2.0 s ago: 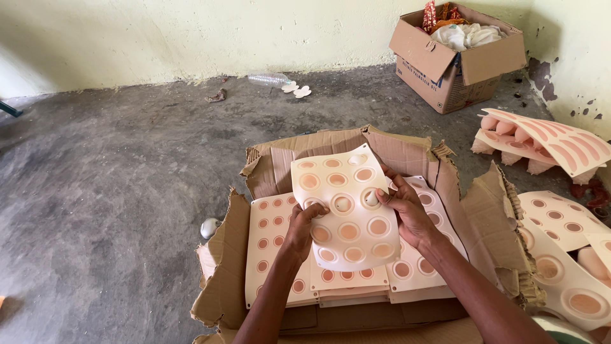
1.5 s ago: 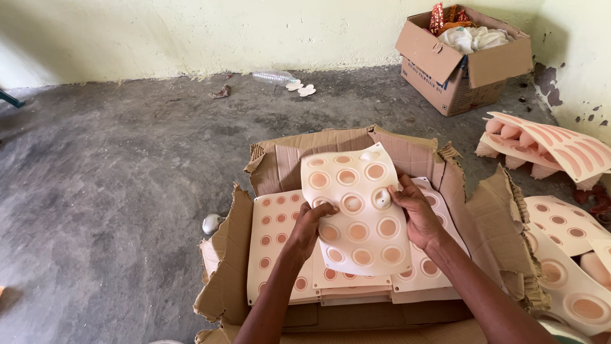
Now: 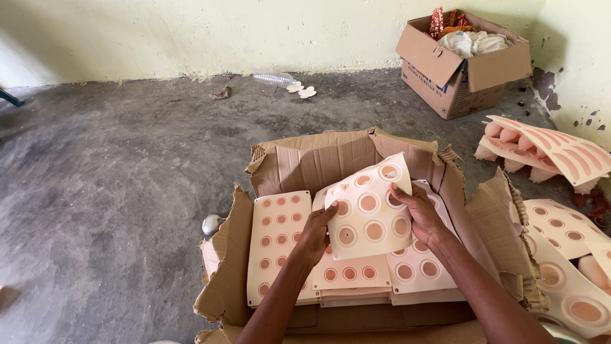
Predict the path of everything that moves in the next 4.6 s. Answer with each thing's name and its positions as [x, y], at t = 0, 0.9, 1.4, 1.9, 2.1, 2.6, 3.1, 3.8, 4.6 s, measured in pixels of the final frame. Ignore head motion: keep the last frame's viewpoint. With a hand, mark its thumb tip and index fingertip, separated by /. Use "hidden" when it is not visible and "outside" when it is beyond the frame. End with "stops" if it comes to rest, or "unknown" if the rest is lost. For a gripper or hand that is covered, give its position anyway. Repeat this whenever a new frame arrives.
pale pink silicone mold with round cavities: [368, 205] [362, 205] [362, 210] [360, 215] [361, 216] [363, 216] [355, 219] stops
left hand: [335, 202]/[345, 213] [330, 202]/[339, 199] [337, 202]/[348, 203] [355, 217]/[354, 216] [355, 216]/[352, 216] [354, 219]/[357, 214] [345, 220]/[341, 213] [344, 219]/[345, 218] [347, 224]/[345, 222]
right hand: [393, 186]/[388, 189] [386, 189]/[380, 194] [382, 194]/[379, 197] [380, 198]/[380, 202] [380, 196]/[381, 205] [380, 195]/[382, 205] [377, 197]/[372, 207] [382, 197]/[381, 183] [377, 201]/[379, 183]

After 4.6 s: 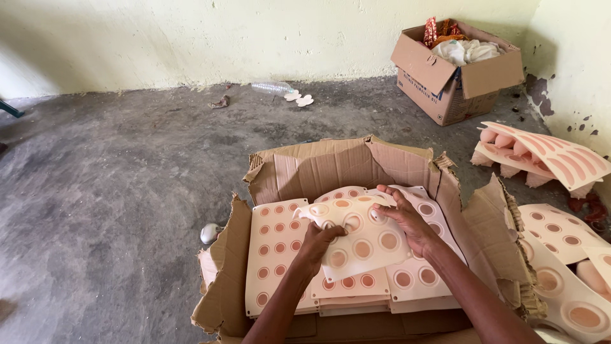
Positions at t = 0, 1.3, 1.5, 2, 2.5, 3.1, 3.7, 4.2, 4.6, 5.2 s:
pale pink silicone mold with round cavities: [354, 226] [354, 222] [353, 222] [350, 219] [355, 211] [347, 212] [342, 220] [341, 218] stops
left hand: [344, 231]/[343, 230] [348, 226]/[349, 216] [352, 230]/[349, 217] [345, 228]/[342, 217] [331, 214]/[340, 225] [329, 222]/[334, 223] [337, 234]/[331, 229] [339, 229]/[341, 220] [330, 226]/[329, 222] [335, 234]/[328, 220]
right hand: [374, 208]/[375, 190] [370, 205]/[374, 182] [370, 208]/[374, 184] [369, 210]/[373, 208] [377, 202]/[374, 199] [371, 211]/[373, 199] [368, 215]/[371, 201] [365, 212]/[359, 205] [366, 209]/[363, 204] [373, 209]/[367, 192]

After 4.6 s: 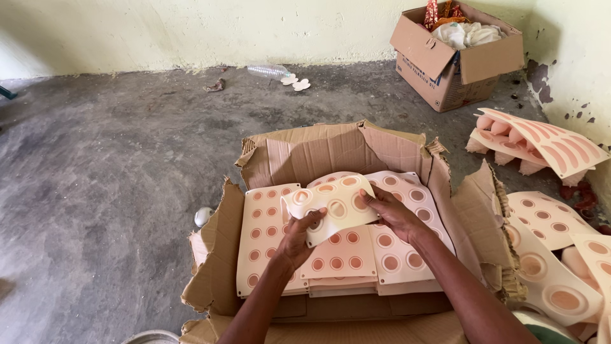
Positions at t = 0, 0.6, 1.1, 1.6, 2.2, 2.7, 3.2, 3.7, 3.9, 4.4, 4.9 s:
pale pink silicone mold with round cavities: [329, 203] [332, 205] [335, 217] [303, 190] [288, 234] [282, 236] [276, 235] stops
left hand: [324, 212]/[323, 208] [329, 220]/[322, 206] [309, 207]/[301, 202] [281, 197]/[278, 184] [260, 234]/[254, 223] [250, 233]/[244, 229] [246, 236]/[238, 231] [308, 251]/[296, 224] [310, 253]/[298, 224] [312, 247]/[294, 219] [313, 257]/[299, 220]
right hand: [360, 196]/[358, 190] [367, 195]/[362, 178] [364, 205]/[372, 195] [349, 223]/[347, 192] [326, 265]/[317, 241] [329, 267]/[319, 248] [330, 263]/[321, 250] stops

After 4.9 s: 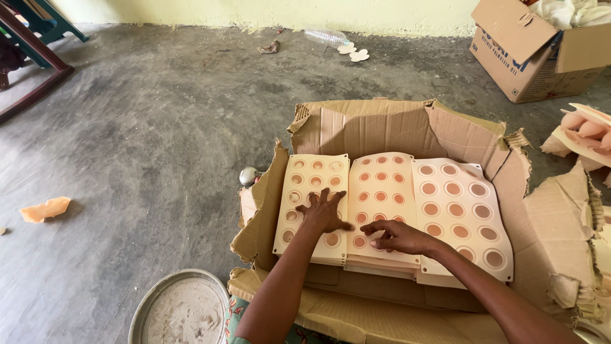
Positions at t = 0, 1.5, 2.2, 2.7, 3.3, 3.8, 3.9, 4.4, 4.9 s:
left hand: [352, 232]/[342, 193] [345, 217]/[330, 192] [344, 236]/[334, 190] stops
right hand: [371, 244]/[364, 230] [373, 241]/[367, 228] [372, 240]/[366, 229] [362, 273]/[350, 257] [361, 273]/[345, 259] [361, 276]/[348, 266] [361, 276]/[348, 266] [366, 260]/[352, 234] [398, 266]/[366, 242]

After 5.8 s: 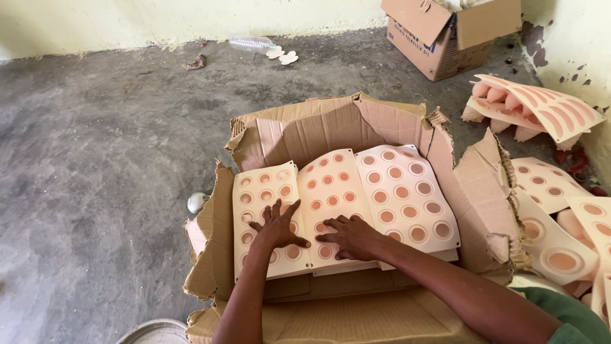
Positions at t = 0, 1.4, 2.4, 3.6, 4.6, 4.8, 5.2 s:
pale pink silicone mold with round cavities: [594, 226] [594, 226] outside [333, 204] [340, 207] [347, 202] [351, 204]
left hand: [308, 251]/[297, 202] [311, 238]/[299, 197] [312, 232]/[297, 196] [292, 203]/[301, 197] [292, 173]/[305, 173] [297, 167]/[306, 169] [307, 168]/[315, 166]
right hand: [339, 259]/[319, 239] outside outside [381, 185]/[372, 194] [352, 160]/[350, 164] [358, 153]/[355, 156] [367, 154]/[361, 154]

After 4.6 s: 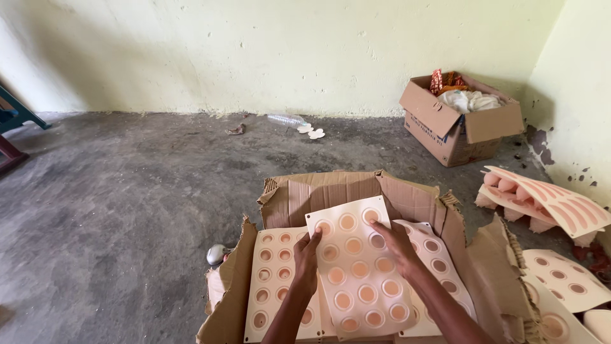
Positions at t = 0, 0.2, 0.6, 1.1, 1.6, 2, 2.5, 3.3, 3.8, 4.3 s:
pale pink silicone mold with round cavities: [358, 268] [364, 262] [369, 262] [371, 265] [371, 267] [371, 264] [373, 265] [367, 262] [374, 268] [379, 274]
left hand: [319, 229]/[329, 230] [323, 224]/[331, 227] [333, 226]/[340, 225] [337, 229]/[345, 234] [334, 231]/[347, 234] [334, 226]/[338, 229] [337, 227]/[342, 230] [337, 224]/[318, 206] [351, 241]/[341, 225] [351, 247]/[351, 244]
right hand: [373, 223]/[370, 227] [378, 217]/[376, 219] [387, 219]/[381, 219] [387, 216]/[382, 222] [384, 217]/[379, 225] [387, 215]/[381, 221] [389, 215]/[383, 220] [381, 218]/[377, 222] [374, 227]/[370, 218] [374, 227]/[373, 214]

